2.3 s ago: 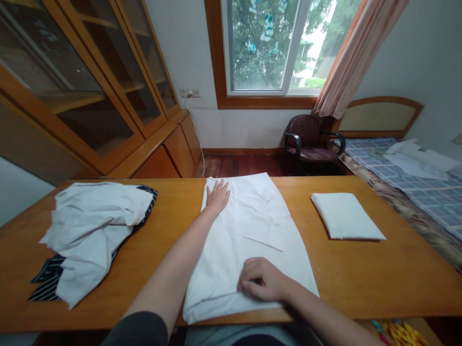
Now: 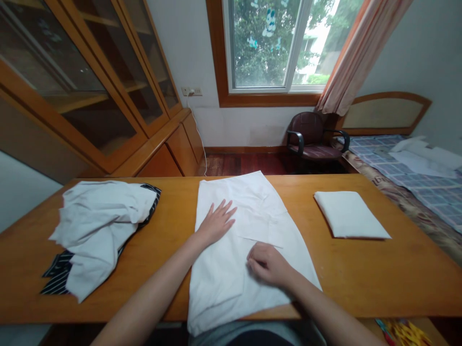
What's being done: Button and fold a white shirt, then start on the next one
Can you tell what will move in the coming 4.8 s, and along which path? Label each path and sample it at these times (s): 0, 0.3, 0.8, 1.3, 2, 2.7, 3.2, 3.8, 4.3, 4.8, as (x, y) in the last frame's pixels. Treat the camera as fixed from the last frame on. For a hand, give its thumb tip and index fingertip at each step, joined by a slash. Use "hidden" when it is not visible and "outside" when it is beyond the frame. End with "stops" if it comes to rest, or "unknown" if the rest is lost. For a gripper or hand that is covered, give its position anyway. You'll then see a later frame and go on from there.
white shirt: (247, 245) (248, 245) (248, 244) (248, 245) (242, 232) (241, 234) (240, 238) (239, 239) (237, 240) (226, 244)
left hand: (232, 219)/(236, 207) (233, 213)/(234, 200) (227, 193)/(224, 184) (235, 231)/(237, 217) (231, 237)/(235, 221) (230, 265)/(242, 251) (214, 273)/(227, 256) (189, 233)/(189, 222) (193, 235)/(186, 217) (187, 228)/(191, 206)
right hand: (249, 264)/(252, 272) (252, 269)/(261, 278) (254, 272)/(262, 279) (255, 265)/(260, 274) (277, 229)/(273, 220) (278, 233)/(274, 220) (280, 241)/(276, 226) (280, 244)/(276, 227) (280, 247)/(276, 232) (275, 247)/(270, 237)

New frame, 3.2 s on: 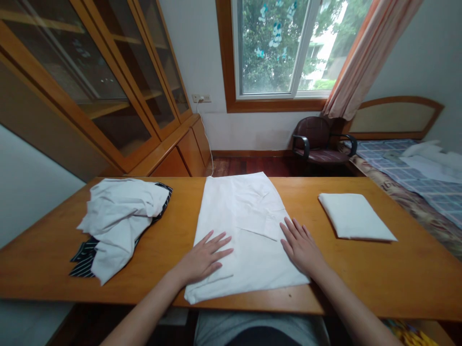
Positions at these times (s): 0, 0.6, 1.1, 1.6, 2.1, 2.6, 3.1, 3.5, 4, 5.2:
white shirt: (245, 235) (244, 236) (242, 237) (233, 238) (254, 237) (256, 239) (257, 239) (263, 239) (265, 238) (236, 220)
left hand: (221, 265)/(233, 251) (198, 228)/(197, 218) (202, 230)/(195, 213) (198, 222)/(201, 202) (250, 223)/(260, 212) (232, 223)/(235, 214) (231, 225)/(233, 214) (231, 226)/(233, 215) (240, 237)/(240, 221) (212, 247)/(223, 231)
right hand: (284, 240)/(280, 225) (284, 242)/(281, 227) (284, 245)/(280, 231) (279, 245)/(274, 235) (280, 245)/(274, 235) (276, 231)/(273, 227) (258, 208)/(259, 196) (256, 196)/(254, 184) (272, 216)/(275, 203) (276, 191)/(284, 182)

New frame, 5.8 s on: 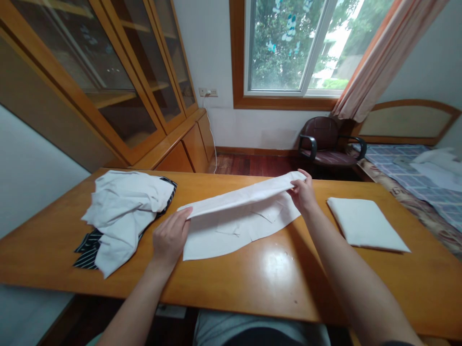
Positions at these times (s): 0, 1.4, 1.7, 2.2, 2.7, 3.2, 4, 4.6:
white shirt: (243, 213) (249, 225) (249, 226) (250, 227) stops
left hand: (188, 221)/(194, 211) (195, 257)/(199, 258) (192, 260)/(200, 261) (199, 245)/(209, 251) (231, 227)/(229, 211) (235, 227)/(237, 211) (226, 222)/(221, 209) (210, 215)/(205, 206)
right hand: (292, 184)/(299, 172) (304, 214)/(306, 207) (305, 217)/(308, 208) (311, 220)/(313, 207) (313, 224)/(312, 210) (303, 214)/(299, 199) (298, 206)/(298, 197) (291, 220)/(289, 210)

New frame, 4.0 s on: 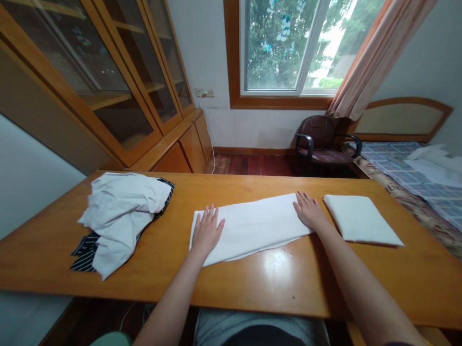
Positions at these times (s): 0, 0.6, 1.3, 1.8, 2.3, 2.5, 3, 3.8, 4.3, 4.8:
white shirt: (252, 227) (251, 228) (251, 226) (244, 220) (246, 228) (253, 230) (253, 232) (257, 237) stops
left hand: (224, 221)/(219, 208) (208, 215)/(202, 205) (219, 218)/(218, 206) (214, 218)/(206, 208) (229, 257)/(227, 238) (233, 267)/(236, 253) (230, 239)/(232, 223) (246, 222)/(249, 209) (237, 213)/(239, 203) (239, 221)/(242, 208)
right hand: (295, 203)/(295, 194) (288, 218)/(287, 207) (303, 219)/(303, 209) (274, 239)/(270, 228) (277, 215)/(275, 206) (279, 210)/(278, 202) (273, 224)/(274, 211) (277, 223)/(273, 212) (280, 223)/(275, 211) (250, 212)/(251, 201)

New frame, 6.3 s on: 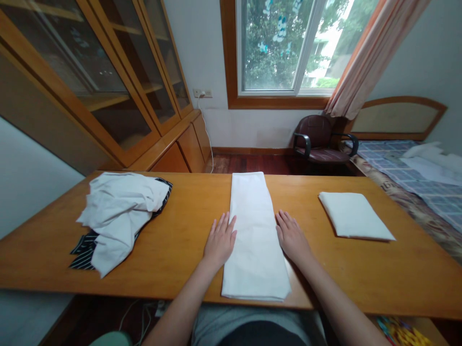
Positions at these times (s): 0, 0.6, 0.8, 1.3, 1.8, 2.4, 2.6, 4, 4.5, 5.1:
white shirt: (253, 235) (253, 235) (253, 235) (251, 232) (249, 230) (249, 227) (248, 227) (249, 229) (249, 230) (251, 220)
left hand: (235, 232)/(236, 217) (222, 259)/(231, 247) unknown
right hand: (277, 228)/(276, 216) (285, 260)/(275, 240) (282, 255)/(271, 244) (275, 243)/(266, 235) (273, 243)/(265, 234) (267, 265)/(256, 243) (265, 261)/(253, 245) (269, 255)/(257, 245) (269, 273)/(257, 258) (272, 242)/(270, 247)

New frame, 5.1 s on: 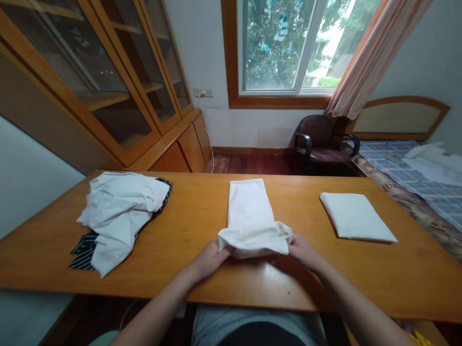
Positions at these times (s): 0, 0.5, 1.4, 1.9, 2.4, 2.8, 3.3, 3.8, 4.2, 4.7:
left hand: (236, 250)/(239, 244) (233, 223)/(241, 230) (233, 229)/(239, 231) (233, 235)/(237, 236) (231, 236)/(235, 219) (243, 241)/(248, 224) (229, 235)/(231, 219) (218, 241)/(228, 227) (221, 234)/(224, 220) (229, 232)/(221, 212)
right hand: (273, 243)/(271, 248) (267, 216)/(267, 218) (271, 218)/(268, 211) (271, 245)/(275, 218) (274, 233)/(271, 216) (254, 244)/(250, 227) (267, 251)/(264, 229) (270, 269)/(261, 245) (266, 249)/(265, 226) (267, 235)/(275, 217)

